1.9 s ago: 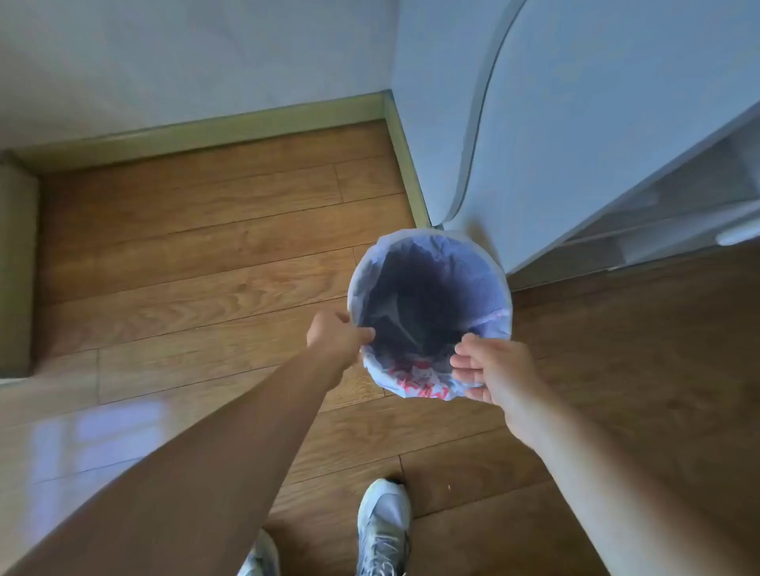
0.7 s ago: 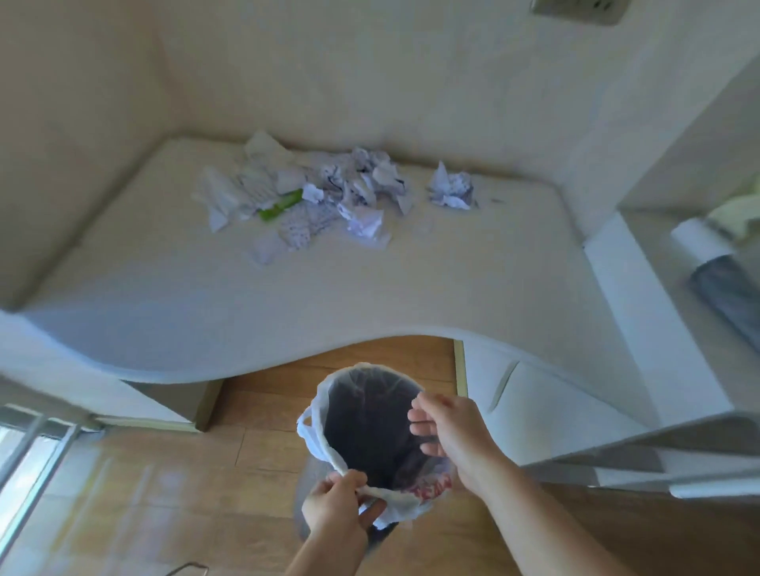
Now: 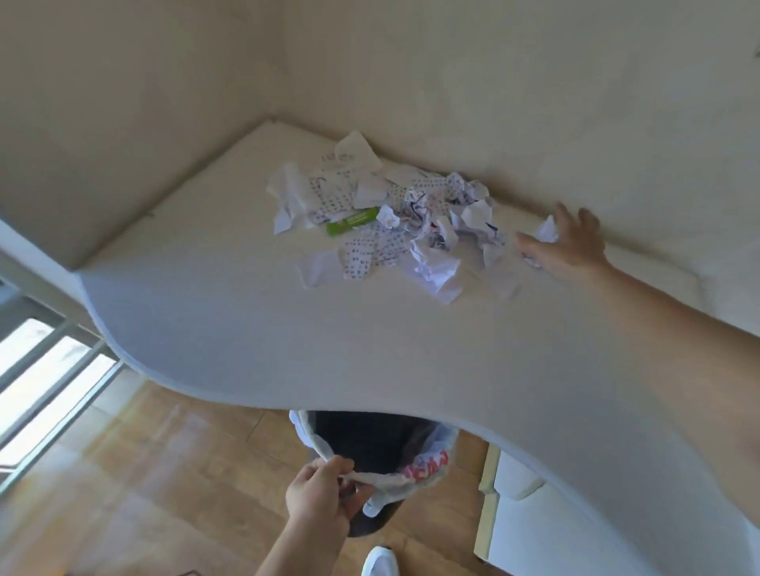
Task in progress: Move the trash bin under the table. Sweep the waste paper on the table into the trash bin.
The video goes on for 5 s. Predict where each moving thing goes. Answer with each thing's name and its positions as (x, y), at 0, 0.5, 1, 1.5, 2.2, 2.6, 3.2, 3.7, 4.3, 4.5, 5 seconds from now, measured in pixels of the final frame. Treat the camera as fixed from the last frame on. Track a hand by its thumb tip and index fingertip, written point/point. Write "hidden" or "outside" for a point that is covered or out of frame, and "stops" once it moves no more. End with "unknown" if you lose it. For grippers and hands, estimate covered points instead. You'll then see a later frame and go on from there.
black trash bin with white liner: (373, 454) (374, 437) (365, 439) (339, 449) (302, 480) (247, 505) (239, 467) (203, 466) (164, 441) (155, 440) (110, 432)
bunch of crumpled white paper: (461, 247) (456, 241) (448, 241) (412, 272) (330, 394) (248, 514) (235, 482) (205, 482) (172, 454) (163, 454) (128, 452)
small red wrapper: hidden hidden (423, 230) (390, 251) (363, 287) (363, 287) (341, 297) hidden hidden hidden hidden
pile of torn paper with green wrapper: (347, 211) (347, 211) (347, 211) (347, 211) (347, 211) (347, 211) (347, 211) (347, 211) (330, 214) (319, 225) (230, 279)
left hand: (354, 472)/(346, 468) (350, 451)/(339, 448) (342, 453)/(329, 450) (317, 464)/(303, 464) (268, 518)/(247, 518) (203, 553)/(190, 544) (183, 514)/(166, 508) (143, 519)/(123, 522) (114, 495)/(88, 495) (106, 490)/(81, 490) (65, 476)/(45, 477)
right hand: (510, 234)/(555, 208) (487, 231)/(510, 235) (441, 232)/(472, 223) (410, 266)/(430, 257) (329, 385)/(353, 359) (222, 489)/(253, 401) (315, 314)/(339, 287) (214, 360)/(226, 294) (274, 245)/(308, 205) (259, 267)/(282, 224) (200, 345)/(200, 290)

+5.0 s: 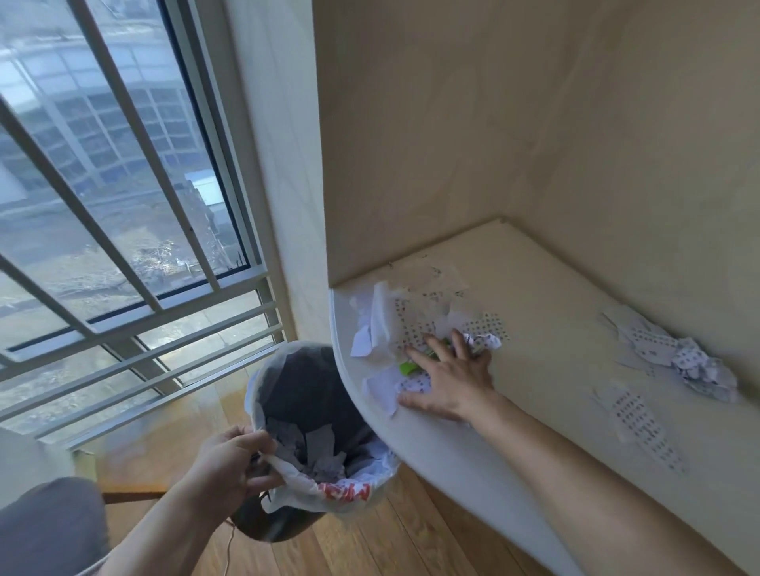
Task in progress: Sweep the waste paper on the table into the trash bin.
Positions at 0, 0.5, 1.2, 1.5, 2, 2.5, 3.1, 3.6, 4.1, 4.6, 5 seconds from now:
black trash bin with white liner: (316, 435) (308, 418) (309, 409) (314, 407) (320, 403) (321, 400) (324, 412) (315, 421) (237, 400) (304, 283) (422, 277)
bunch of crumpled white paper: (311, 454) (306, 432) hidden hidden hidden hidden hidden hidden hidden hidden hidden
pile of torn paper with green wrapper: (416, 338) (370, 365) (334, 352) (334, 354) (312, 380) (311, 373) (316, 398) (307, 405) (214, 393) (303, 260) (446, 246)
left hand: (279, 452)/(269, 445) (271, 424)/(265, 414) (276, 403)/(266, 396) (275, 406)/(263, 397) (275, 397)/(265, 390) (273, 394)/(263, 384) (269, 416)/(261, 405) (263, 426)/(261, 418) (107, 444)/(105, 430) (158, 297)/(141, 281) (385, 255)/(386, 251)
right hand: (398, 397)/(408, 347) (380, 442)/(371, 379) (326, 421)/(320, 387) (311, 398)/(280, 397) (329, 343)/(329, 324) (362, 318)/(358, 295) (406, 422)/(421, 394) (334, 446)/(341, 412) (231, 493)/(217, 474) (335, 402)/(333, 365) (522, 325)/(512, 305)

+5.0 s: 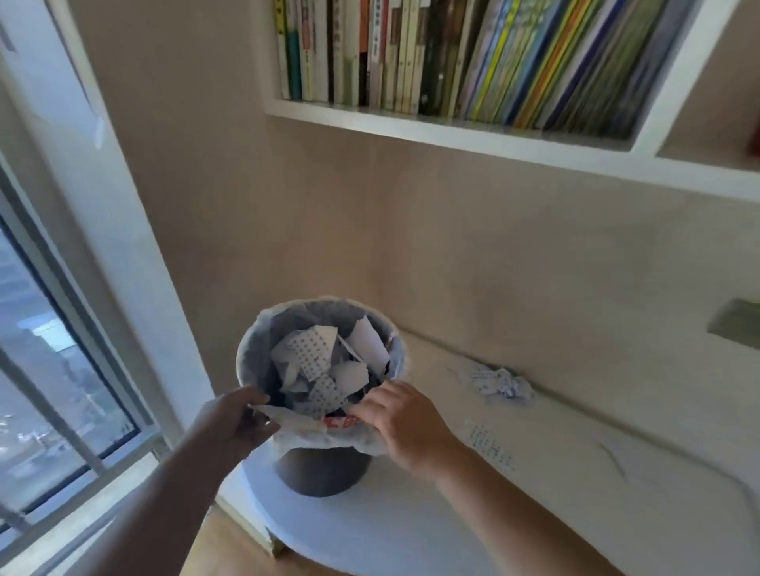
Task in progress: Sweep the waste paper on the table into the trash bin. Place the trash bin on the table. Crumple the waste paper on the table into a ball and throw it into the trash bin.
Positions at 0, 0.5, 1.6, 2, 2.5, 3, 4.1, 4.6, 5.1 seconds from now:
black trash bin with white liner: (321, 382) (342, 372) (343, 375) (343, 375) (343, 375) (343, 375) (343, 375) (357, 373) (318, 398)
pile of torn paper with green wrapper: (323, 366) (347, 357) (335, 351) (335, 351) (335, 351) (335, 351) (335, 351) (357, 359) (317, 381)
crumpled paper ball with written scraps: (500, 384) (500, 384) (500, 384) (511, 385) (483, 428) (459, 469) (436, 471) stops
left hand: (268, 405)/(268, 401) (293, 364)/(296, 370) (493, 409)/(483, 383) (503, 384)/(497, 362) (494, 428)/(462, 399) (449, 507)/(440, 457) (416, 331)/(419, 323) (270, 342)/(274, 347) (232, 388)/(227, 376)
right hand: (357, 431)/(356, 415) (371, 404)/(362, 386) (613, 462)/(633, 451) (537, 392)/(549, 386) (477, 406)/(476, 395) (463, 478)/(462, 436) (459, 441)/(480, 396) (406, 338)/(405, 338) (377, 384)/(378, 378)

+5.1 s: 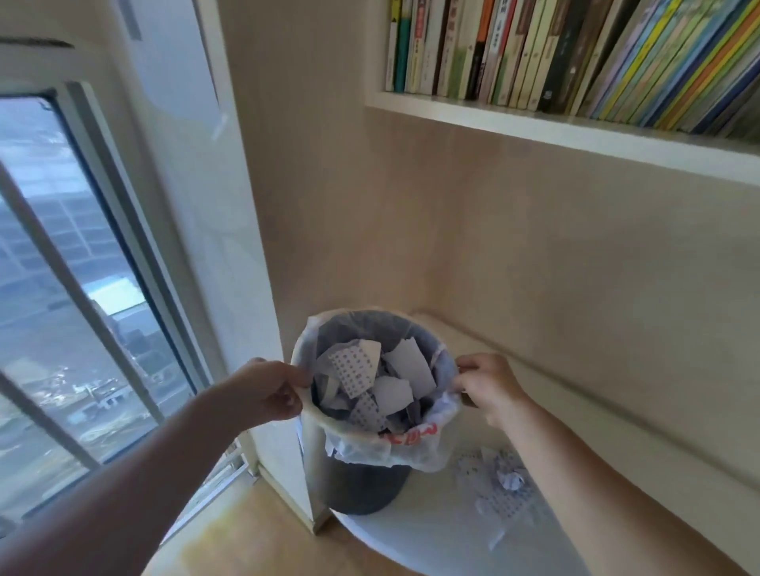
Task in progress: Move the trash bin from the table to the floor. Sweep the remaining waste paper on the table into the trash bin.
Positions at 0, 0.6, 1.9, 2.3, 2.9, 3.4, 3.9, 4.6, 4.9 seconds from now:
black trash bin with white liner: (373, 399) (208, 552) outside outside outside outside outside outside outside
pile of torn paper with green wrapper: (373, 382) (204, 538) outside outside outside hidden hidden hidden hidden
crumpled paper ball with written scraps: (502, 485) (502, 485) (486, 476) (447, 485) (320, 540) (378, 512) (342, 574) outside outside
left hand: (309, 392)/(303, 379) outside outside outside outside outside outside outside outside
right hand: (454, 397)/(455, 391) (311, 545)/(304, 511) (477, 456)/(499, 431) (438, 482)/(447, 445) (321, 551)/(305, 518) (372, 532)/(368, 496) outside/(324, 562) outside outside

